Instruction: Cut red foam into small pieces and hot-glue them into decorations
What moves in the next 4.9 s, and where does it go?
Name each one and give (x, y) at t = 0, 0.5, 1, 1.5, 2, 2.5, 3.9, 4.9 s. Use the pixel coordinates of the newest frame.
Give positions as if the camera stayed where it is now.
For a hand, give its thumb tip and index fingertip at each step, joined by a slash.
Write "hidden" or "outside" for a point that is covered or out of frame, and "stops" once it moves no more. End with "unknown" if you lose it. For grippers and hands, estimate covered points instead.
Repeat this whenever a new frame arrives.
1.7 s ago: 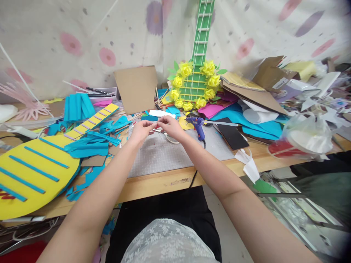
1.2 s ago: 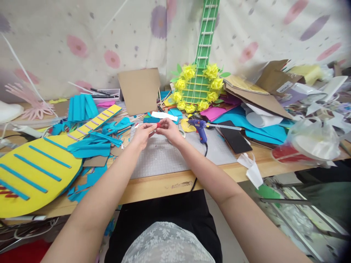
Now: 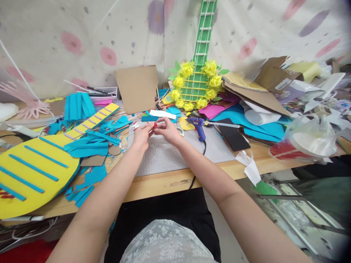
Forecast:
blue hot glue gun: (199, 125) (199, 125) (199, 125) (199, 125) (199, 124) (202, 120) (169, 122) (168, 121)
left hand: (156, 122)/(154, 124) (156, 123)/(153, 126) (154, 127)/(154, 127) (150, 127)/(150, 127) (147, 126)/(148, 127) (148, 127)/(148, 128) (149, 126)/(151, 127) (151, 126)/(151, 128)
right hand: (154, 130)/(157, 123) (152, 129)/(158, 123) (152, 130)/(158, 125) (161, 131)/(165, 128) (198, 132)/(205, 131) (198, 122)/(198, 123) (164, 127)/(169, 130) (164, 126)/(168, 127)

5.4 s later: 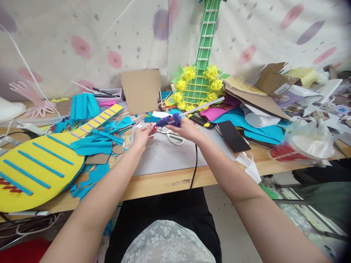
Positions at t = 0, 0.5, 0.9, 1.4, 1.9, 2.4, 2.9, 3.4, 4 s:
blue hot glue gun: (172, 121) (172, 122) (203, 120) (203, 125) stops
left hand: (155, 126)/(155, 127) (153, 125)/(153, 126) (151, 124)/(151, 126) (153, 123)/(153, 125) (152, 122)/(151, 124) (156, 121)/(155, 124) (150, 122)/(150, 127) (157, 124)/(146, 124) (157, 124)/(147, 122)
right hand: (167, 126)/(170, 126) (168, 128)/(170, 127) (196, 123)/(197, 124) (197, 127)/(203, 127) (194, 131)/(200, 137) (155, 130)/(155, 129) (159, 127)/(160, 130) stops

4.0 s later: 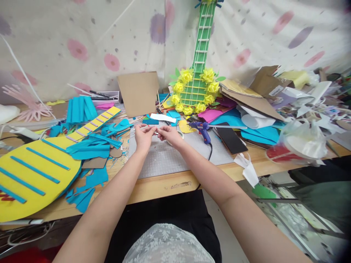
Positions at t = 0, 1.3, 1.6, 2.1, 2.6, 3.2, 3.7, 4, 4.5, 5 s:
small red foam piece: (156, 132) (155, 132) (156, 132) (155, 132) (155, 132) (154, 132) (149, 129) (148, 131) (147, 133) hidden
left hand: (155, 127)/(145, 125) (153, 130)/(143, 128) (154, 129)/(146, 127) (154, 131)/(144, 128) (155, 129)/(145, 128) (154, 128)/(144, 127) (149, 125)/(138, 124) (148, 127)/(137, 126) (145, 131)/(137, 131) (140, 134)/(138, 125)
right hand: (156, 129)/(158, 132) (155, 131)/(157, 133) (156, 130)/(158, 133) (154, 132)/(157, 135) (154, 133)/(156, 136) (154, 133)/(154, 136) (147, 130)/(147, 131) (146, 133)/(147, 135) (149, 134)/(149, 139) (166, 134)/(166, 135)

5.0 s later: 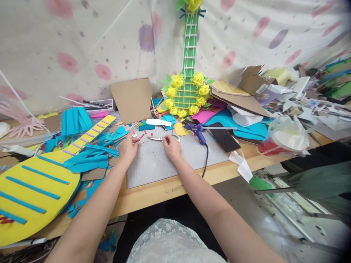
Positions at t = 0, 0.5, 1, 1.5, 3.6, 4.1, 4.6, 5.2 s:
yellow foam guitar with blue stripes: (48, 172) (48, 172) (44, 168) (44, 159) (109, 96) stops
pleated blue foam sheet: (76, 121) (76, 121) (76, 121) (76, 121) (74, 113) (67, 108) stops
left hand: (137, 141)/(135, 132) (134, 137)/(135, 131) (108, 133)/(101, 129) (96, 130)/(87, 124) (75, 134)/(84, 133) (68, 130)/(69, 132) (85, 146)/(85, 141) (74, 149)/(79, 145)
right hand: (163, 138)/(163, 140) (163, 139)/(163, 141) (163, 139)/(162, 142) (159, 139)/(159, 142) (124, 115)/(128, 108) (124, 112)/(128, 106) (121, 115)/(126, 109) (123, 115)/(127, 109)

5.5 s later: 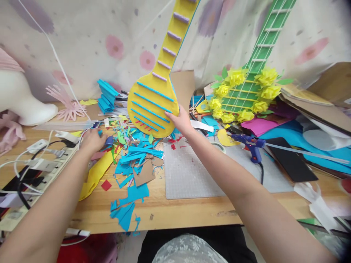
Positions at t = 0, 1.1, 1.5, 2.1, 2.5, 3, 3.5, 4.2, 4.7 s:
yellow foam guitar with blue stripes: (155, 89) (158, 90) (162, 87) (166, 87) (151, 88) (149, 88) (144, 91) (145, 92) (143, 78)
long yellow foam strip: (95, 175) (95, 175) (95, 175) (95, 175) (95, 175) (95, 175) (88, 183) (80, 192) hidden
brown cardboard scrap: (144, 173) (144, 173) (144, 173) (144, 173) (144, 173) (138, 169) (130, 165) hidden hidden
bunch of blue foam offcuts: (140, 153) (140, 153) (140, 153) (140, 153) (140, 153) (138, 149) (132, 148) (132, 143) (105, 145)
left hand: (107, 134)/(100, 132) (119, 126)/(114, 124) (118, 129)/(118, 127) (110, 128)/(110, 122) (147, 147)/(142, 130) (145, 162)/(141, 137) unknown
right hand: (165, 113)/(169, 105) (167, 113)/(171, 106) (171, 112)/(175, 104) (174, 111)/(180, 102) (160, 110)/(165, 105) (155, 104)/(160, 102) (150, 105)/(158, 103) (162, 126)/(170, 116) (158, 106)/(161, 100)

